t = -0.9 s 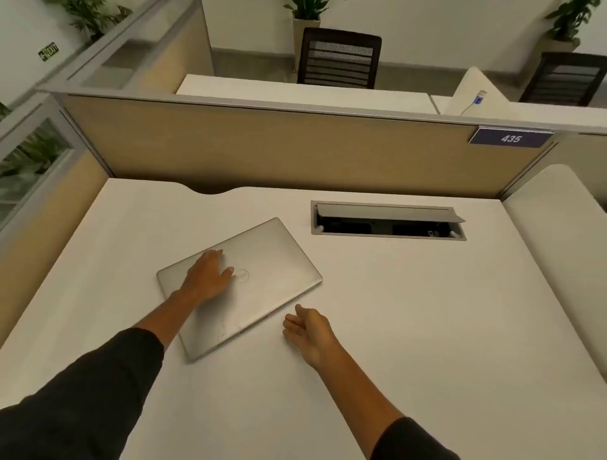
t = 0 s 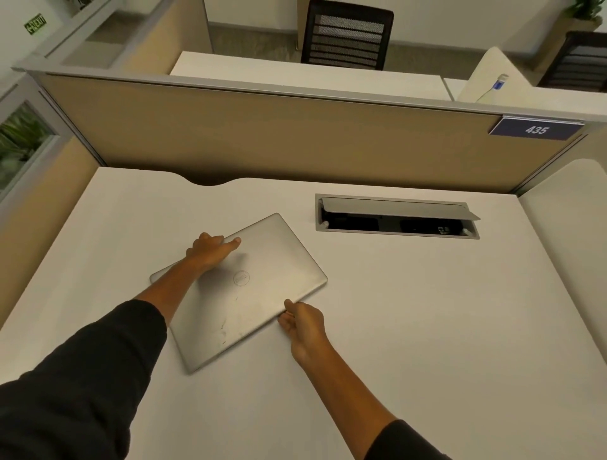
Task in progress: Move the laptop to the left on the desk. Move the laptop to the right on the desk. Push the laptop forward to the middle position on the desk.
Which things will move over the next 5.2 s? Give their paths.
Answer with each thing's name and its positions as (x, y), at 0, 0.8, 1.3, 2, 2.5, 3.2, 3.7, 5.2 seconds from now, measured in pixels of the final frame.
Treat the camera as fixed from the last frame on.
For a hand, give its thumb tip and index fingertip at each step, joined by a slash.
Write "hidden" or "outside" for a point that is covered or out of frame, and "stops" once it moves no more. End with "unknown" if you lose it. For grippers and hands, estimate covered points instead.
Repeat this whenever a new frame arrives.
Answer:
silver Dell laptop: (241, 283) (256, 297) (266, 307) (266, 312) (264, 314) (264, 312) (269, 315) (296, 306)
left hand: (238, 238)/(219, 240) (219, 256)/(213, 286) (217, 285)/(210, 318) (217, 303)/(213, 322) (213, 282)/(209, 295) (225, 259)/(211, 245) (221, 268)/(210, 256) (235, 296)/(224, 284)
right hand: (283, 309)/(284, 308) (303, 284)/(310, 282) (304, 275)/(316, 273) (305, 307)/(317, 305) (320, 354)/(332, 349) (313, 364)/(325, 365) (330, 341)/(349, 362) (357, 333)/(366, 341)

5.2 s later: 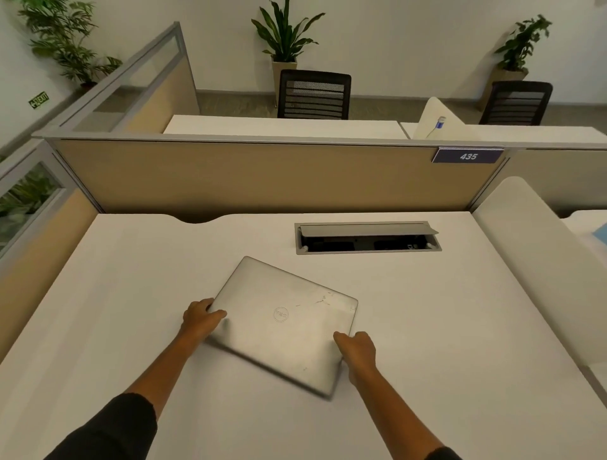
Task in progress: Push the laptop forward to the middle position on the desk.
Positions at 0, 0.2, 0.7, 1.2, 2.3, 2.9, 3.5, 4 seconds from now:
silver Dell laptop: (281, 320) (281, 319) (281, 318) (290, 313) (306, 303) stops
left hand: (225, 315)/(215, 306) (231, 304)/(222, 297) (240, 289)/(224, 282) (244, 282)/(234, 287) (244, 277)/(253, 292) (243, 276)/(254, 293) (251, 279)/(245, 294) (274, 327)/(244, 303)
right hand: (338, 339)/(346, 346) (340, 343)/(354, 349) (337, 337)/(344, 348) (352, 316)/(354, 327) (364, 297)/(369, 300) (365, 298)/(370, 299) (362, 301)/(367, 305) (343, 318)/(370, 297)

